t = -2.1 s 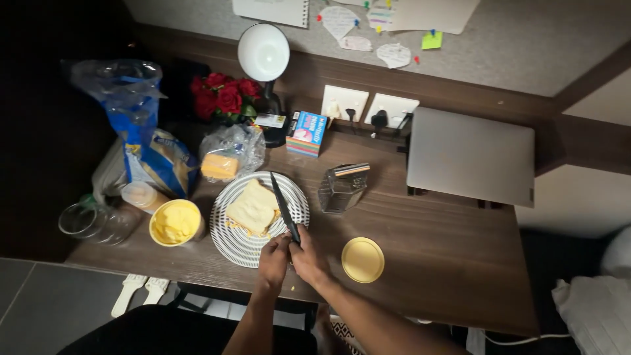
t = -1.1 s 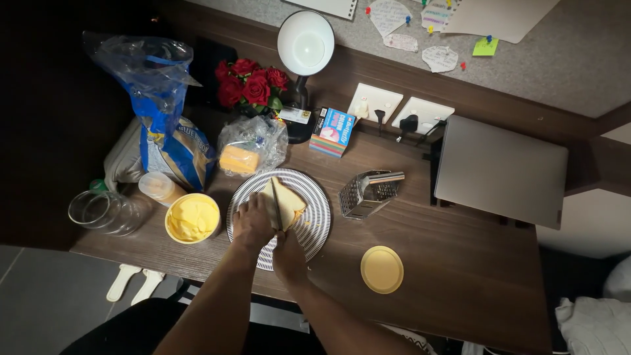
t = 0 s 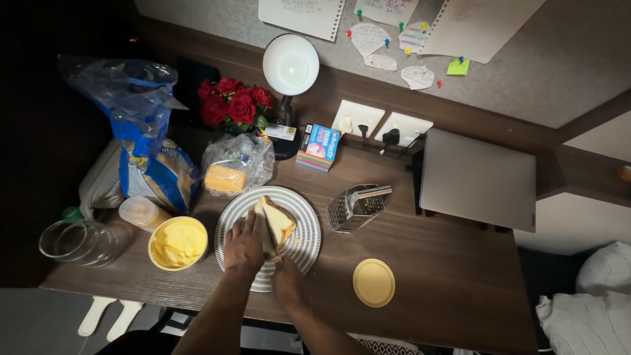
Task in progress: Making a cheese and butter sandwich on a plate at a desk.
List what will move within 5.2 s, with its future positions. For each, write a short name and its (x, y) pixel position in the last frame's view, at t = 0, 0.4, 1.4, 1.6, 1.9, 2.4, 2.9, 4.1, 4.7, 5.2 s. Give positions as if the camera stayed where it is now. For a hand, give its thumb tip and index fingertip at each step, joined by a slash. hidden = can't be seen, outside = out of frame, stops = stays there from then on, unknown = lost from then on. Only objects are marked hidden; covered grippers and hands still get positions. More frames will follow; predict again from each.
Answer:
black kitchen knife: (272, 240) (274, 240) (277, 256) (279, 256) (283, 266) (276, 240) (274, 236) (281, 260) (275, 235) (275, 233)
right hand: (278, 256)/(276, 264) (281, 259)/(282, 266) (283, 300)/(288, 299) (283, 306)/(291, 307) (284, 299)/(292, 296) (280, 272)/(285, 263) (276, 269)/(276, 266) (292, 332)/(296, 340) (277, 259)/(280, 260) (278, 256)/(281, 261)

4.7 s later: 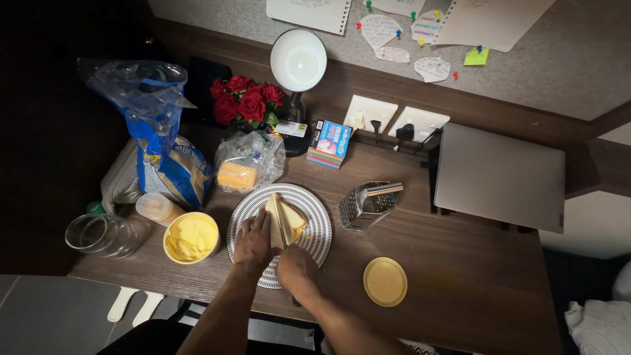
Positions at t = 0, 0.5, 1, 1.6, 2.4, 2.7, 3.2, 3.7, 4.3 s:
black kitchen knife: (283, 235) (283, 233) (282, 238) (284, 236) (301, 270) (308, 283) (322, 235) (341, 230) (347, 252)
left hand: (279, 254)/(266, 212) (280, 252)/(268, 211) (280, 257)/(267, 213) (278, 255)/(267, 214) (280, 260)/(267, 214) (283, 258)/(267, 214) (282, 248)/(260, 213) (268, 234)/(242, 222) (273, 235)/(261, 229)

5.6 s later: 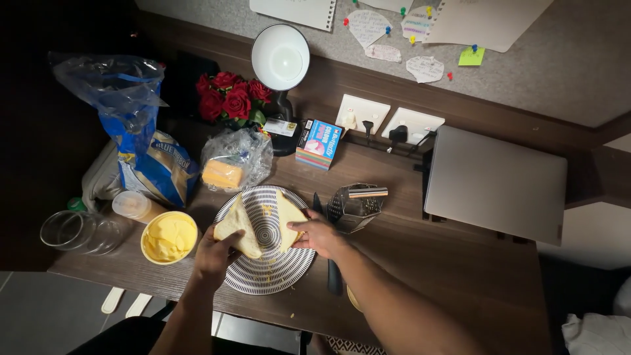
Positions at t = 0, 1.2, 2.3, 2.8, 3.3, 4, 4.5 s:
triangular cheese sandwich half: (237, 228) (255, 222) (265, 215) stops
triangular cheese sandwich half: (290, 219) (279, 211) (278, 199) stops
blue and clear plastic bread bag: (134, 135) (134, 135) (134, 135) (134, 135) (134, 135) (121, 148) (151, 143)
left hand: (239, 244)/(244, 233) (266, 242)/(257, 224) (260, 216)/(248, 219) (234, 206)/(213, 211) (121, 171)/(109, 170) (87, 137)/(104, 152) (71, 135)/(82, 136)
right hand: (289, 225)/(291, 216) (281, 214)/(283, 202) (285, 198)/(293, 188) (242, 184)/(245, 168) (129, 136)/(131, 85) (111, 147)/(111, 145) (141, 164)/(141, 165)

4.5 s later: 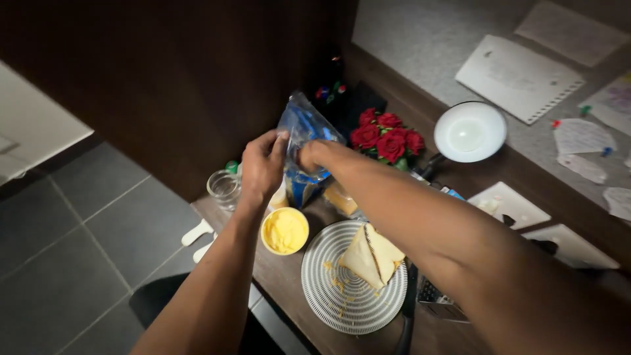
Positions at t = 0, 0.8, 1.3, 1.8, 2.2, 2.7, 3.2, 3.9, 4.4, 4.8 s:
slice of white bread: hidden hidden hidden hidden hidden hidden hidden hidden (295, 138) (340, 156)
left hand: (284, 135)/(286, 136) (280, 126)/(285, 132) (268, 131)/(272, 132) (265, 131)/(270, 133) (271, 122)/(276, 124) (267, 122)/(273, 124) (269, 123)/(274, 124) (269, 126)/(274, 131) (279, 140)/(268, 146) (301, 149)/(306, 162)
right hand: (293, 167)/(291, 166) (279, 195)/(276, 192) (304, 188)/(301, 183) (312, 190)/(309, 184) (272, 153)/(270, 148) (265, 149)/(262, 143) (272, 155)/(269, 152) (285, 147)/(281, 149) (301, 142)/(292, 130) (334, 152)/(344, 126)

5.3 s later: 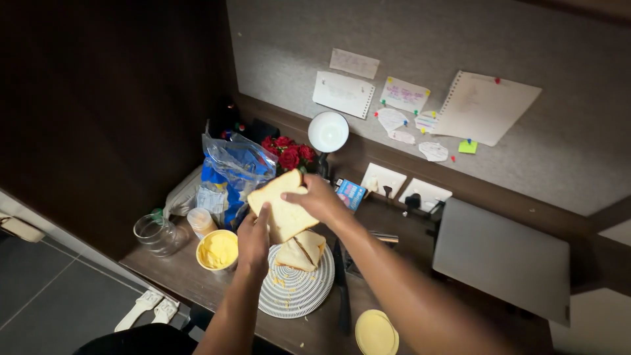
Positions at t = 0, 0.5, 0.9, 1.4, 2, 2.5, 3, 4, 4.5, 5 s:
black kitchen knife: (342, 286) (342, 286) (342, 286) (342, 286) (342, 286) (339, 279) (332, 267) (277, 261) (259, 270) (248, 279)
slice of white bread: (284, 206) (284, 266) (279, 295) (282, 288) (280, 290) (280, 288) (283, 288) (267, 289) stops
left hand: (264, 206)/(272, 210) (267, 262)/(266, 267) (259, 289)/(254, 293) (271, 285)/(262, 276) (275, 298)/(266, 286) (271, 302)/(261, 289) (272, 298)/(258, 289) (223, 266)/(224, 271) (218, 271)/(211, 273) (219, 275)/(214, 276)
right hand: (281, 198)/(283, 190) (291, 262)/(298, 246) (287, 288)/(296, 283) (297, 294)/(303, 282) (308, 300)/(312, 288) (335, 304)/(345, 291) (326, 282)/(337, 277) (283, 279)/(285, 280) (268, 279)/(267, 271) (254, 279)/(255, 282)

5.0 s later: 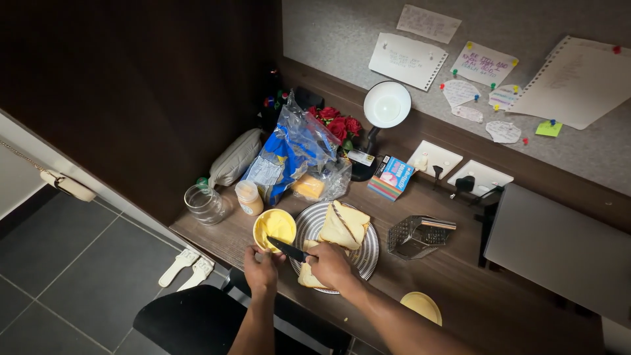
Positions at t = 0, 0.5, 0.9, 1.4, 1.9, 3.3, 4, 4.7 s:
black kitchen knife: (297, 254) (300, 262) (301, 255) (299, 264) (341, 269) (365, 272) (363, 273) (365, 292)
slice of white bread: (311, 268) (311, 268) (311, 268) (311, 268) (311, 268) (326, 253) (326, 255) (321, 254)
left hand: (268, 249)/(264, 249) (263, 249)/(263, 252) (265, 248)/(264, 252) (260, 249)/(261, 252) (299, 267)/(292, 267) (317, 258)/(317, 242) (314, 260)/(314, 243) (309, 255)/(312, 241)
right hand: (307, 257)/(308, 260) (310, 260)/(304, 263) (309, 253)/(305, 259) (309, 263)/(304, 272) (352, 270)/(347, 283) (374, 296)/(372, 278) (374, 296)/(372, 279) (382, 310)/(378, 294)

